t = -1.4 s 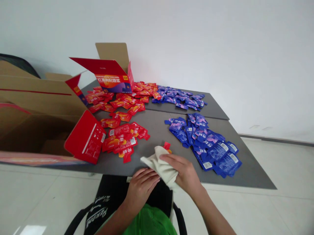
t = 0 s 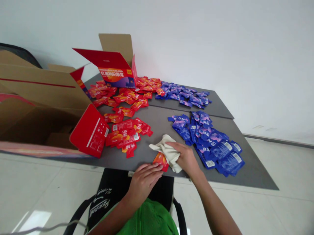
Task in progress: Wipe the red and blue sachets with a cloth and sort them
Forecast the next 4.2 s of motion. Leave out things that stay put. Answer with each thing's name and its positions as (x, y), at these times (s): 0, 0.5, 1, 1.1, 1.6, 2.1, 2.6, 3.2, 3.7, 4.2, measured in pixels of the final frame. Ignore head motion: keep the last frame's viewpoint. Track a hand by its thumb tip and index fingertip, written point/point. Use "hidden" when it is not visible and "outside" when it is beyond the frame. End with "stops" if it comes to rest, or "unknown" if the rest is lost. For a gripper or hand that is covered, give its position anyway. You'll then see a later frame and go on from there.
pale cloth: (168, 152) (164, 162) (161, 169) (162, 164) (162, 167) (173, 148) (171, 146) (195, 168) stops
red sachet: (161, 161) (169, 146) (167, 149) (168, 147) (168, 148) (163, 159) (163, 158) (167, 156) (168, 151) (162, 153)
left hand: (160, 174)/(164, 173) (160, 174)/(163, 175) (159, 173)/(160, 178) (159, 174)/(161, 176) (159, 173)/(160, 177) (160, 173)/(165, 173) (161, 174)/(165, 173) (171, 149)/(168, 140) (176, 146)/(172, 148) (159, 180)/(166, 172)
right hand: (171, 152)/(165, 144) (169, 164)/(160, 155) (169, 168)/(159, 158) (167, 166)/(159, 157) (169, 165)/(160, 155) (176, 149)/(171, 138) (176, 148)/(171, 138) (196, 163)/(197, 155) (195, 166)/(195, 157) (196, 163)/(196, 155)

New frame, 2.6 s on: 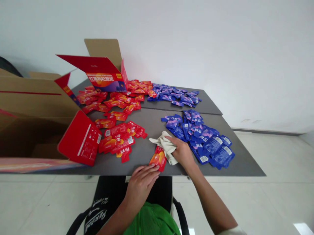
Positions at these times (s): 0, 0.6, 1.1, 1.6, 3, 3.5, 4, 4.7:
pale cloth: (166, 146) (190, 165) (190, 167) (189, 166) (161, 150) (161, 146) (161, 140) (161, 142)
red sachet: (158, 159) (163, 157) (163, 151) (158, 154) (156, 159) (156, 156) stops
left hand: (158, 175)/(162, 174) (167, 149)/(162, 141) (170, 146)/(167, 148) (157, 181)/(162, 172) (152, 177)/(159, 178) stops
right hand: (171, 147)/(165, 138) (191, 160)/(191, 152) (190, 163)/(189, 154) (190, 160)/(190, 153) (164, 150)/(157, 141) (164, 146)/(157, 138) (165, 142)/(157, 134) (164, 143)/(156, 134)

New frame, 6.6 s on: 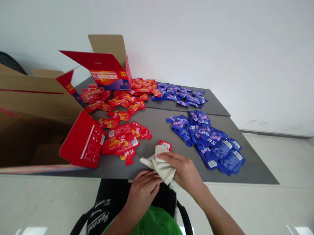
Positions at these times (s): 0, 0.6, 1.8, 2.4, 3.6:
pale cloth: (161, 166) (160, 165) (160, 169) (163, 163) (197, 190)
red sachet: (165, 148) (165, 147) (163, 149) (165, 145) (164, 154)
left hand: (157, 180)/(162, 185) (157, 180)/(163, 185) (156, 180)/(161, 186) (157, 181)/(162, 185) (164, 159)/(161, 146)
right hand: (168, 165)/(157, 156) (167, 164)/(156, 155) (168, 169)/(155, 162) (170, 163)/(159, 153) (195, 188)/(189, 174)

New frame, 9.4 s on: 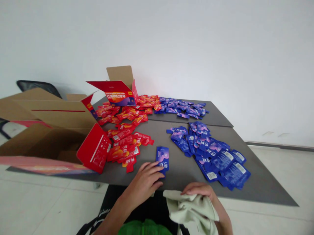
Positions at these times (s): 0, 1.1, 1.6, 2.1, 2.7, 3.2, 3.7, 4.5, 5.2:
pale cloth: (191, 211) (160, 169) (161, 156) (162, 152) (162, 161) (164, 154) (164, 147) (158, 171) (188, 176)
blue sachet: (162, 160) (163, 151) (160, 166) (161, 163) (160, 167) (161, 162) (161, 159) (162, 152) (161, 157)
left hand: (161, 182)/(165, 178) (162, 188)/(166, 183) (164, 189)/(167, 181) (164, 189)/(167, 181) (164, 189)/(166, 181) (163, 188)/(166, 180) (163, 187)/(166, 181) (163, 188)/(165, 182) (165, 171)/(164, 161)
right hand: (193, 209)/(185, 196) (165, 166)/(155, 160) (165, 155)/(156, 148) (166, 151)/(158, 145) (167, 160)/(157, 153) (167, 152)/(160, 144) (167, 146)/(160, 140) (165, 169)/(157, 160) (189, 175)/(188, 165)

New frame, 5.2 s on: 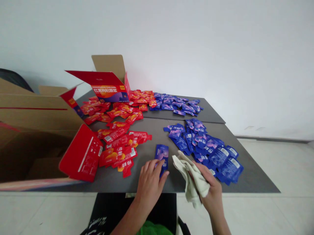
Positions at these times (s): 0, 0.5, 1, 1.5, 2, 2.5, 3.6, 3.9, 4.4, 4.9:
pale cloth: (190, 176) (194, 187) (193, 187) (161, 174) (162, 158) (163, 153) (163, 151) (161, 161) (160, 167) (161, 149)
blue sachet: (161, 158) (163, 154) (162, 161) (162, 153) (159, 167) (160, 163) (160, 161) (161, 167) (162, 149) (160, 160)
left hand: (166, 172)/(165, 162) (166, 161)/(162, 149) (157, 168)/(157, 154) (162, 192)/(165, 183) (162, 190)/(165, 181) (162, 189)/(166, 180) (161, 189)/(166, 179) (163, 190)/(166, 179) (164, 191)/(165, 182) (165, 193)/(166, 178)
right hand: (192, 175)/(191, 165) (194, 185)/(191, 175) (194, 185)/(191, 176) (167, 174)/(158, 166) (167, 158)/(159, 150) (168, 153)/(160, 144) (167, 150)/(159, 143) (167, 163)/(157, 157) (166, 167)/(156, 160) (166, 148)/(157, 141)

